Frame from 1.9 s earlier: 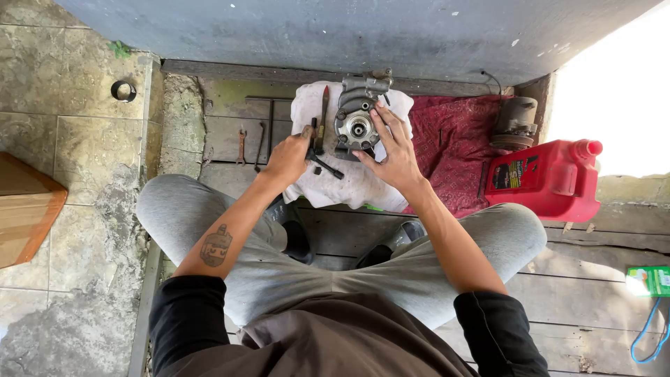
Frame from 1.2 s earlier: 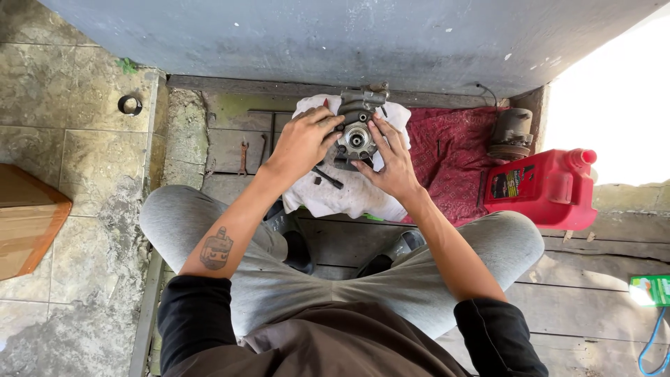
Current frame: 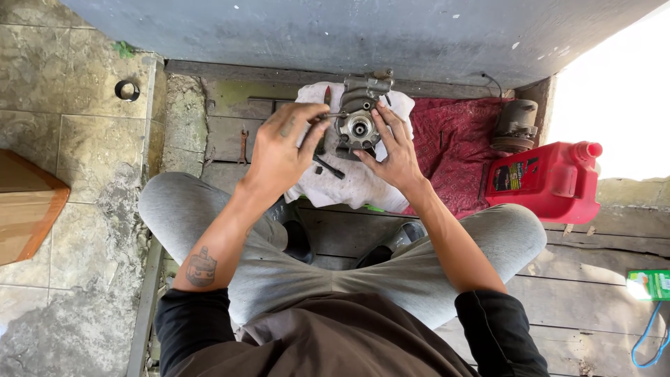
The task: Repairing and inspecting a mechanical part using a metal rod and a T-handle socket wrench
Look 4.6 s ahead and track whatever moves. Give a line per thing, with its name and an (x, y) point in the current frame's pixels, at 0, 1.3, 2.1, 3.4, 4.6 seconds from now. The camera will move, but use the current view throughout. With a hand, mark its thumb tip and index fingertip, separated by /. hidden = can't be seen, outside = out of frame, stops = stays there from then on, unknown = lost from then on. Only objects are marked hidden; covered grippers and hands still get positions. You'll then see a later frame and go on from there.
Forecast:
long thin metal rod (bolt): (329, 115) (317, 69) (383, 92) (416, 111) (413, 107)
small dark piece of sandpaper: (318, 170) hidden (374, 99) (462, 101) (395, 116)
left hand: (326, 122)/(328, 108) (263, 82)/(265, 63) (333, 109)/(334, 98) (367, 126)/(367, 127) (361, 110)/(361, 142)
right hand: (353, 148)/(372, 109) (322, 180)/(316, 172) (383, 102)/(383, 86) (463, 106)/(464, 94) (395, 119)/(398, 103)

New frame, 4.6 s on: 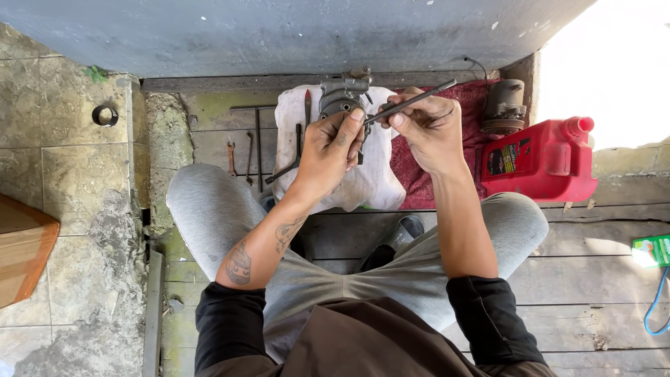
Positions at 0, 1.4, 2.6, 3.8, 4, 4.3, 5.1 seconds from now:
long thin metal rod (bolt): (408, 102) (401, 94) (389, 99) (382, 108) (385, 109) (355, 74) (382, 107)
small dark piece of sandpaper: (393, 113) (381, 109) (384, 104) (371, 116) (392, 105) (428, 92) (385, 110)
left hand: (356, 110)/(360, 142) (350, 110)/(359, 127) (347, 120)/(347, 117) (345, 129)/(342, 113) (349, 128)/(352, 118) (325, 118)/(335, 120) (349, 136)/(351, 138)
right hand: (391, 115)/(392, 99) (385, 109)/(405, 79) (390, 110)/(406, 78) (373, 118)/(374, 101) (394, 108)/(392, 98) (431, 94)/(436, 74) (391, 113)/(389, 106)

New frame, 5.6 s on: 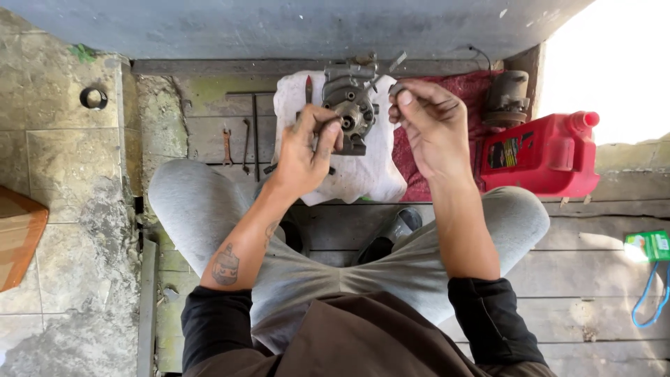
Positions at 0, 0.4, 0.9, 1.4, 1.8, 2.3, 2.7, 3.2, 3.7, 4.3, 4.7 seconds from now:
long thin metal rod (bolt): (372, 84) (365, 89) (341, 75) (367, 96) (379, 100) (336, 77) (350, 96) (288, 86) (288, 93) (280, 98) (281, 103)
small dark piece of sandpaper: (398, 91) (426, 85) (391, 100) (356, 113) (352, 117) (393, 92) (370, 101) (357, 106) (339, 148) (359, 165) (362, 163)
left hand: (332, 122)/(339, 126) (331, 123)/(334, 124) (317, 115)/(329, 127) (335, 132)/(346, 139) (350, 134)/(350, 134) (313, 119)/(310, 114) (319, 121)/(319, 113) (255, 92)/(262, 97) (266, 98)/(267, 97) (261, 93)/(260, 91) (267, 94)/(265, 94)
right hand: (407, 96)/(405, 87) (439, 90)/(439, 76) (404, 101)/(406, 94) (373, 111)/(375, 93) (370, 119)/(383, 81) (417, 99)/(429, 64) (395, 106)/(400, 83) (391, 105)/(393, 96) (374, 155)/(368, 146) (373, 168)/(373, 164) (386, 153)/(390, 147)

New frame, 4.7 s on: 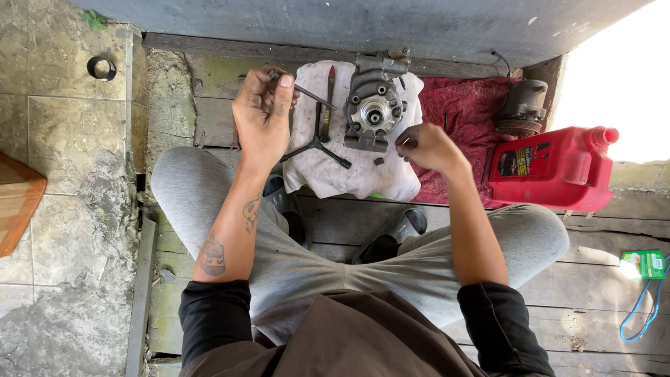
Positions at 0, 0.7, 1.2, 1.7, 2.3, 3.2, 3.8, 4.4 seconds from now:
long thin metal rod (bolt): (305, 91) (374, 119) (411, 116) (390, 139) (391, 112) (380, 140) (409, 118) (375, 128)
left hand: (291, 81)/(288, 81) (372, 128)/(373, 116) (385, 144)/(386, 120) (378, 126)/(384, 118) (366, 120)/(364, 112) (382, 145)/(383, 142) (368, 127)/(363, 118) (369, 143)/(337, 94)
right hand: (399, 150)/(404, 144) (398, 113)/(394, 106) (400, 125)/(400, 115) (394, 145)/(397, 140) (425, 114)/(426, 108) (377, 127)/(377, 124) (409, 124)/(411, 111) (374, 122)/(379, 116)

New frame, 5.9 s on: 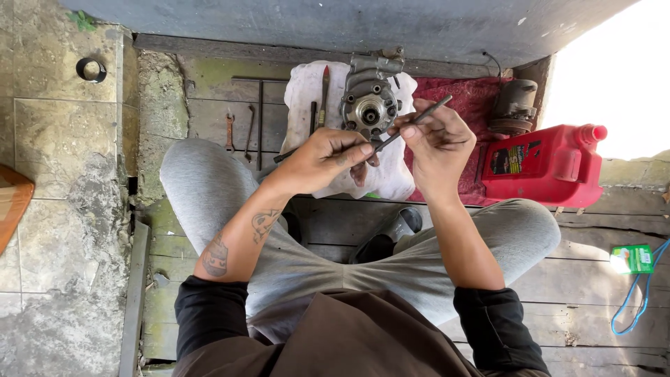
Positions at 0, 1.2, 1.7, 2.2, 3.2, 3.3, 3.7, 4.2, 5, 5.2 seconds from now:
long thin metal rod (bolt): (410, 126) (364, 139) (358, 141) (414, 140) (518, 109) (512, 133) (502, 145) (508, 145) stops
left hand: (367, 150)/(373, 167) (358, 129)/(365, 113) (351, 123)/(348, 115) (363, 127)/(364, 107) (343, 84)/(341, 67) (339, 82)/(337, 68) (329, 84)/(328, 74) (326, 89)/(323, 75) stops
right hand: (404, 129)/(418, 105) (376, 158)/(363, 159) (398, 135)/(365, 139) (405, 148)/(407, 131) (501, 130)/(504, 121) (502, 145)/(501, 140) (494, 161)/(489, 159) (497, 163)/(492, 165) (501, 162)/(495, 163) (501, 137)/(500, 139)

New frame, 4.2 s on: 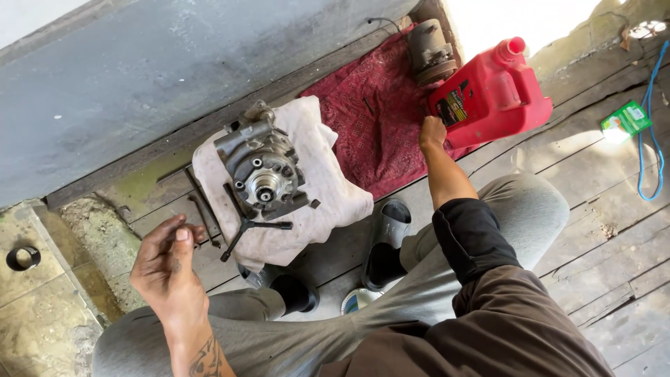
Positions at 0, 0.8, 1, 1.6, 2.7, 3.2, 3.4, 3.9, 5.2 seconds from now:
long thin metal rod (bolt): (426, 109) (426, 113) (423, 120) (378, 211) stops
black three-way socket wrench: (246, 223) (246, 223) (246, 223) (246, 223) (246, 223) (246, 223) (244, 225) (239, 226) (152, 207)
left hand: (187, 235)/(179, 221) (190, 234)/(180, 220) (185, 237)/(173, 221) (149, 246)/(166, 240) (218, 239)/(208, 226) (232, 229)/(218, 207) (240, 244)/(235, 219) (229, 244)/(229, 224) (153, 245)/(64, 241)
right hand: (431, 123)/(428, 126) (433, 121)/(430, 124) (416, 104)/(417, 106) unknown

